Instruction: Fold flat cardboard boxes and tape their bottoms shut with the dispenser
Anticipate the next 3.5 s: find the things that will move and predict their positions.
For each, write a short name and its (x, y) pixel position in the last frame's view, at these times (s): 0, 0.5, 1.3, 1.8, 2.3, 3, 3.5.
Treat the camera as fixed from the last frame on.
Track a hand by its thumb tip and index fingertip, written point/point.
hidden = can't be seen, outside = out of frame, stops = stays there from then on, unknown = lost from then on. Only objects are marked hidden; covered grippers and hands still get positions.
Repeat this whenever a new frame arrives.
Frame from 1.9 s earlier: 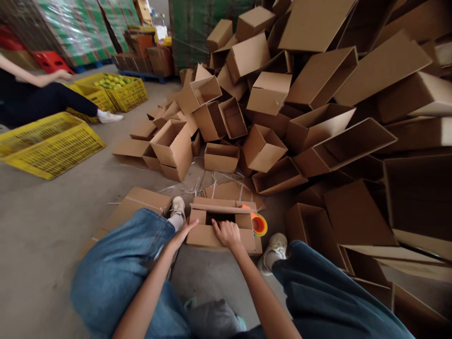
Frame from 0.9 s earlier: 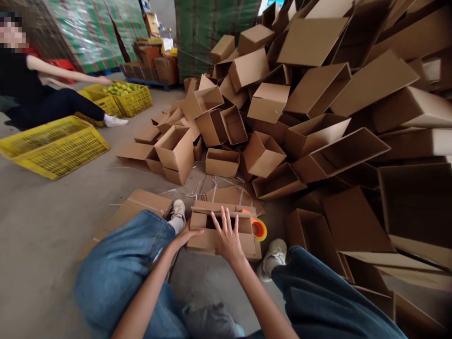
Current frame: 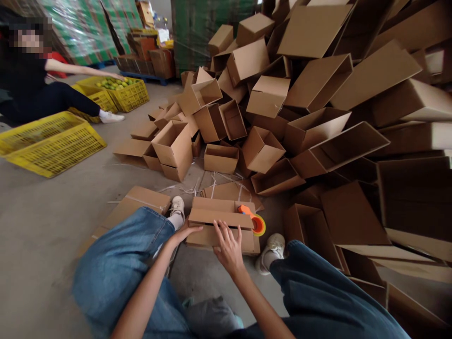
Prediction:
left hand: (204, 226)/(202, 214) (203, 231)/(197, 209) (198, 224)/(195, 211) (198, 224)/(195, 211) (200, 222)/(196, 212) (198, 223)/(195, 215) (197, 222)/(191, 214)
right hand: (218, 242)/(214, 219) (217, 231)/(213, 225) (220, 224)/(216, 229) (220, 225)/(216, 229) (219, 221)/(214, 223) (226, 222)/(237, 212) unknown

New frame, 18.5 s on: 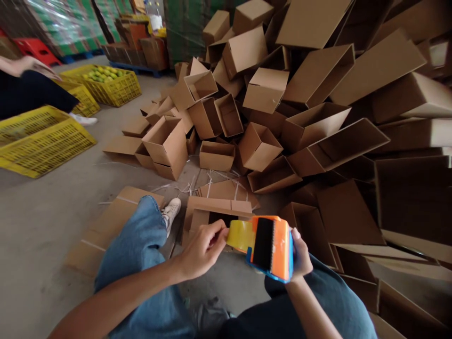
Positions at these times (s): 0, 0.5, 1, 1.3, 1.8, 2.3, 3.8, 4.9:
orange and blue tape dispenser: (264, 245) (267, 249) (272, 266) (276, 277) (283, 277) (289, 278) (283, 282) (276, 278)
left hand: (229, 230)/(221, 245) (231, 241)/(223, 247) (235, 251)/(223, 251) (236, 250)/(222, 251) (237, 242)/(225, 250) (227, 226)/(218, 243) (241, 239)/(230, 255) (232, 239)/(219, 255)

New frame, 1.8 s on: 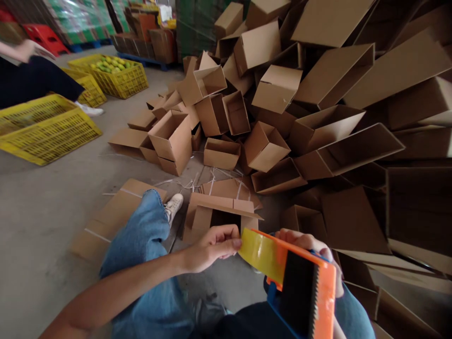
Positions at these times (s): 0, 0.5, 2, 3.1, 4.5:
left hand: (245, 242)/(230, 249) (235, 225)/(224, 241) (249, 239)/(236, 255) (240, 239)/(225, 254) (244, 237)/(230, 251)
right hand: (324, 249)/(296, 267) (336, 260)/(300, 273) (336, 266)/(305, 280) (332, 271)/(303, 282) (323, 261)/(301, 276)

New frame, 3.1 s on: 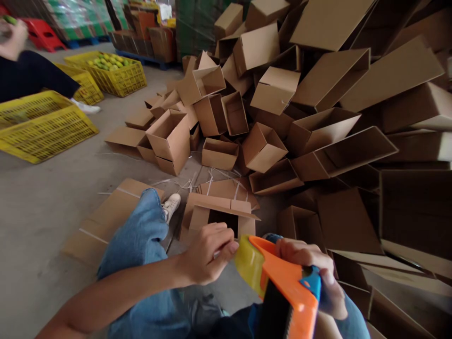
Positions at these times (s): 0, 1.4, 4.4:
orange and blue tape dispenser: (280, 282) (283, 286) (237, 234)
left hand: (236, 240)/(221, 255) (241, 238)/(226, 252) (219, 221)/(213, 224)
right hand: (327, 272)/(298, 283) (318, 262)/(297, 277) (265, 250)/(248, 218)

